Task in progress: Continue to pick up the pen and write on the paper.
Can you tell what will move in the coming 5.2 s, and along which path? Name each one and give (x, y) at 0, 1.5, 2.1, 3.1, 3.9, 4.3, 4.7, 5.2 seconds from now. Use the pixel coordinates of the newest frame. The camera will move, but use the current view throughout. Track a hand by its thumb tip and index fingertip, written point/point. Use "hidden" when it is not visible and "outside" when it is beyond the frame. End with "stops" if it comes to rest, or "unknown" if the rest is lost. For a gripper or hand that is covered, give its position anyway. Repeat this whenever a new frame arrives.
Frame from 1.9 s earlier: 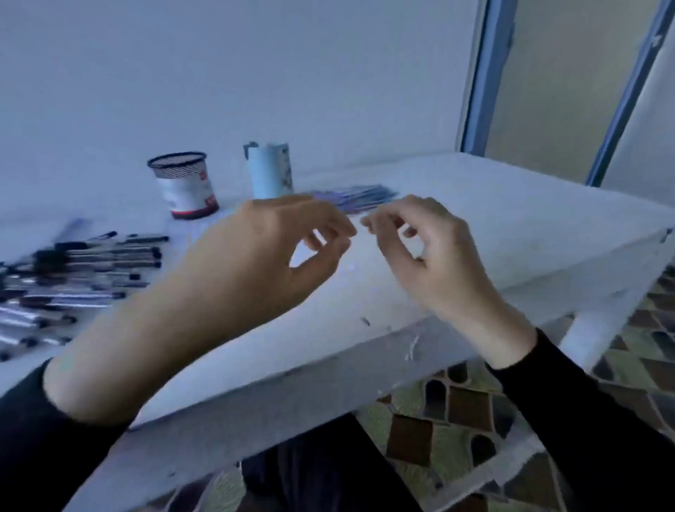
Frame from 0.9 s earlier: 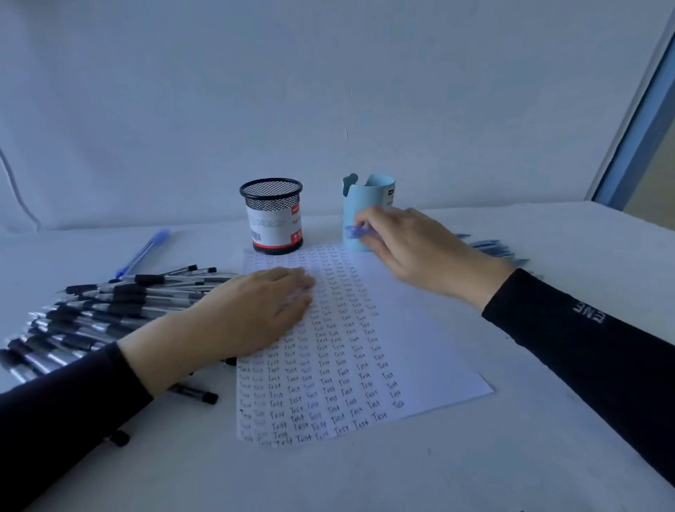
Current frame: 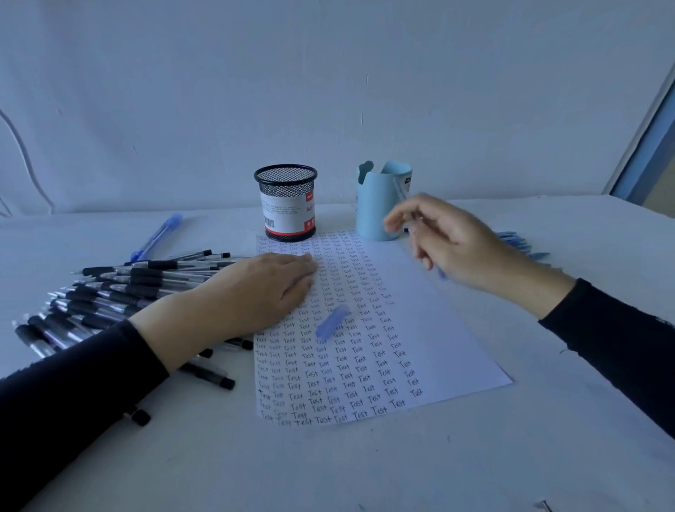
clear ballpoint pen with blue end: (418, 229) (430, 252) (435, 245) (431, 249) (436, 244) (427, 244) (386, 268) (371, 289)
right hand: (415, 224)/(389, 221) (386, 272)/(419, 280) (385, 274)/(413, 287) (384, 276)/(416, 288) (387, 250)/(382, 237) (406, 217)/(401, 199) (380, 270)/(364, 273) (377, 286)/(351, 285)

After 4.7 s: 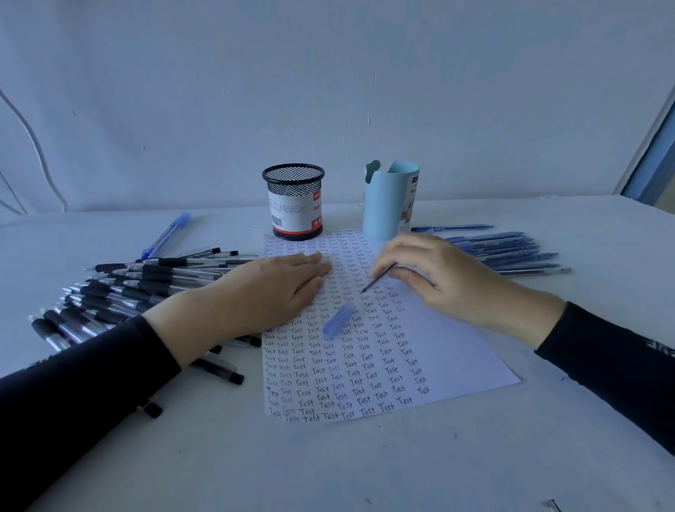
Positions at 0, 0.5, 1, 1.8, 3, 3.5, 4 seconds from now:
clear ballpoint pen with blue end: (392, 267) (377, 289) (360, 292) (441, 243) (429, 273) (302, 171) (184, 224)
translucent blue pen cap: (339, 320) (339, 320) (325, 303) (452, 197) hidden (309, 181) (189, 200)
blue retractable pen: (451, 228) (451, 228) (451, 228) hidden (443, 230) (425, 203) (385, 264)
left hand: (323, 279)/(337, 256) (324, 279)/(336, 256) (325, 277)/(336, 255) (324, 279)/(341, 255) (416, 273)/(427, 258) (276, 156)/(299, 156) (195, 219)/(187, 209)
right hand: (387, 269)/(371, 272) (384, 286)/(357, 284) (379, 288)/(335, 285) (451, 167)/(420, 221) (455, 221)/(446, 227) (423, 208)/(418, 212) (348, 278)/(402, 277)

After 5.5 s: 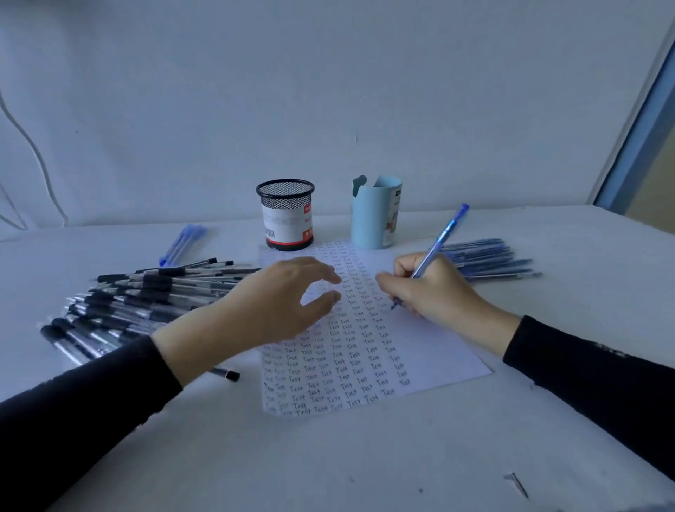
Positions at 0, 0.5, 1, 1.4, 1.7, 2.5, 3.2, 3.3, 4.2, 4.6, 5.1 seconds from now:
blue retractable pen: (431, 254) (423, 260) (423, 259) (424, 259) (425, 258) (415, 213) (384, 270) (376, 276) (388, 292) (272, 172) (203, 237)
blue ballpoint pen: hidden hidden hidden hidden hidden hidden hidden hidden (450, 255) (423, 240) (396, 268)
translucent blue pen cap: hidden hidden hidden hidden hidden hidden hidden hidden (433, 256) (408, 241) (363, 271)
left hand: (339, 293)/(344, 279) (348, 309)/(356, 292) (348, 310)/(355, 293) (347, 311)/(354, 293) (352, 310)/(355, 293) (353, 309)/(356, 291) (329, 302)/(332, 279) (325, 304)/(334, 277) (368, 298)/(373, 278) (254, 193)/(253, 186) (193, 248)/(179, 255)
right hand: (377, 279)/(402, 296) (374, 288)/(402, 302) (376, 288)/(403, 301) (380, 288)/(405, 300) (381, 288)/(407, 300) (406, 215)/(394, 232) (383, 272)/(362, 260) (378, 276)/(360, 266) (434, 249)/(428, 248) (402, 248)/(403, 241) (378, 274)/(363, 267)

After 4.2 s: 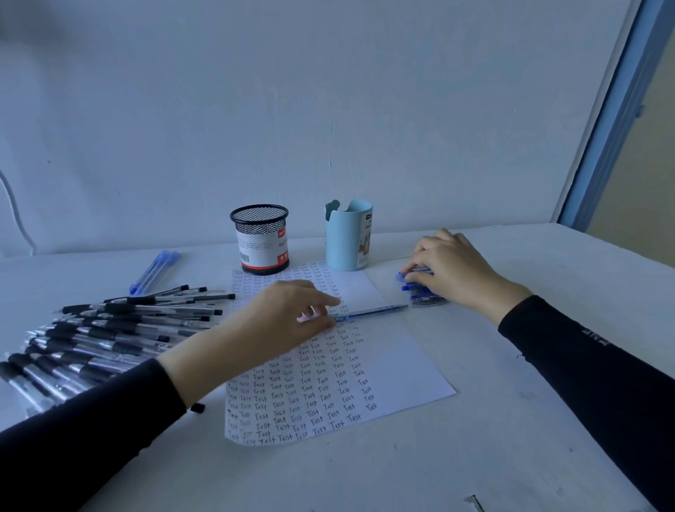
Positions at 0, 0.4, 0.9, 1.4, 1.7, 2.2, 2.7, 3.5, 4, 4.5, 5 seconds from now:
blue retractable pen: (359, 314) (243, 200) (176, 263) (179, 267) stops
blue ballpoint pen: (420, 276) (390, 262) (364, 290) (352, 319) (358, 317) (393, 253) (397, 285) (395, 289) (395, 289) (396, 286) (410, 280)
translucent blue pen cap: (404, 277) (376, 263) (334, 294) (318, 324) (308, 358) stops
left hand: (339, 321)/(344, 300) (225, 220)/(224, 213) (164, 275)/(149, 282) (164, 265)/(144, 274) (282, 288)/(277, 289) (297, 310)/(307, 302) (313, 326)/(308, 304) (312, 328)/(309, 304) (313, 327)/(309, 304) (312, 327)/(309, 305) (302, 319)/(310, 303)
right hand: (404, 270)/(399, 268) (369, 271)/(371, 263) (346, 297)/(333, 290) (328, 324)/(305, 314) (324, 329)/(315, 310) (365, 263)/(373, 271) (347, 304)/(379, 319) (353, 314)/(378, 327) (355, 314)/(380, 327) (360, 312)/(387, 324) (349, 288)/(358, 294)

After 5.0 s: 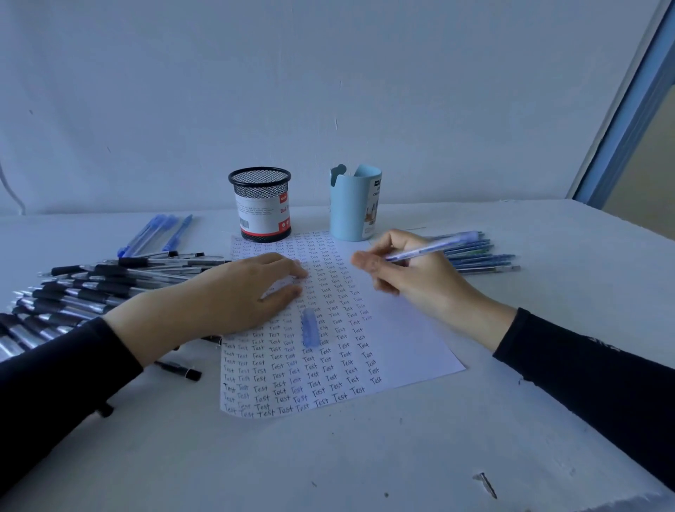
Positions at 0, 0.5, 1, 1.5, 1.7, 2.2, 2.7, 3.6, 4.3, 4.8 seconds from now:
blue ballpoint pen: (422, 250) (379, 248) (341, 294) (340, 311) (342, 304) (402, 243) (408, 245) (388, 298) (198, 173) (161, 224)
translucent blue pen cap: (310, 328) (310, 328) (310, 328) (305, 337) (313, 318) (385, 200) (403, 197) hidden (196, 150) (176, 217)
blue retractable pen: hidden hidden hidden hidden hidden hidden hidden (433, 244) (366, 264) (363, 277)
left hand: (304, 288)/(312, 273) (294, 280)/(298, 258) (294, 279)/(298, 257) (293, 279)/(297, 257) (293, 280)/(297, 258) (293, 279)/(298, 258) (295, 279)/(299, 254) (383, 299)/(404, 284) (184, 162)/(212, 171) (166, 228)/(172, 223)
right hand: (355, 257)/(364, 264) (368, 251)/(346, 230) (350, 292)/(315, 294) (350, 299)/(300, 296) (352, 297)/(313, 300) (401, 217)/(381, 226) (398, 194)/(387, 233) (429, 239)/(418, 239) (351, 265)/(343, 266) (347, 281)/(340, 282)

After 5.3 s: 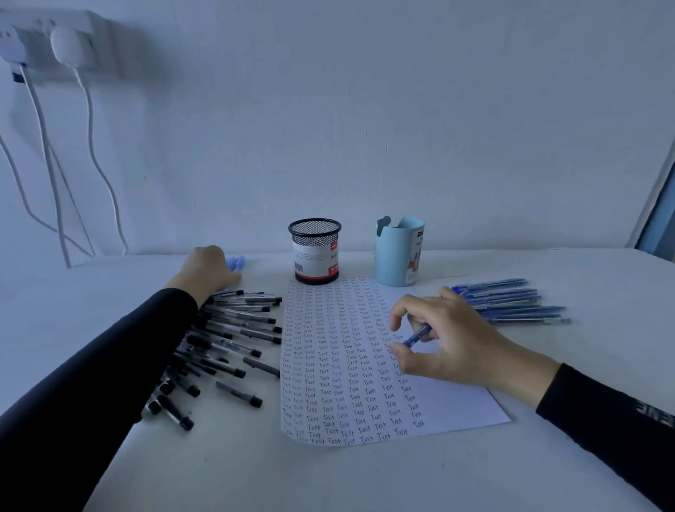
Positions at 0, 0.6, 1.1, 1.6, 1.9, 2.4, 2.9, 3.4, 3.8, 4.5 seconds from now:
blue ballpoint pen: (228, 266) (236, 272) (244, 278) stops
translucent blue pen cap: (237, 263) (244, 264) (251, 266) stops
blue retractable pen: (424, 333) (439, 288) (467, 315) (448, 311) (449, 311) (449, 310) (451, 309) (456, 297) (434, 288) (416, 338)
left hand: (234, 274)/(217, 281) (292, 272)/(287, 269) (361, 332)/(364, 312) (361, 331)/(366, 311) (362, 332)/(367, 310) (363, 331)/(368, 309) (362, 330)/(368, 310) (363, 332)/(368, 310) (360, 330)/(363, 306) (355, 323)/(359, 304)
right hand: (387, 348)/(394, 331) (431, 258)/(394, 284) (390, 336)/(415, 347) (396, 334)/(426, 357) (396, 335)/(424, 358) (399, 338)/(429, 359) (403, 337)/(433, 358) (405, 295)/(427, 349) (429, 287)/(414, 288) (430, 313)/(409, 304)

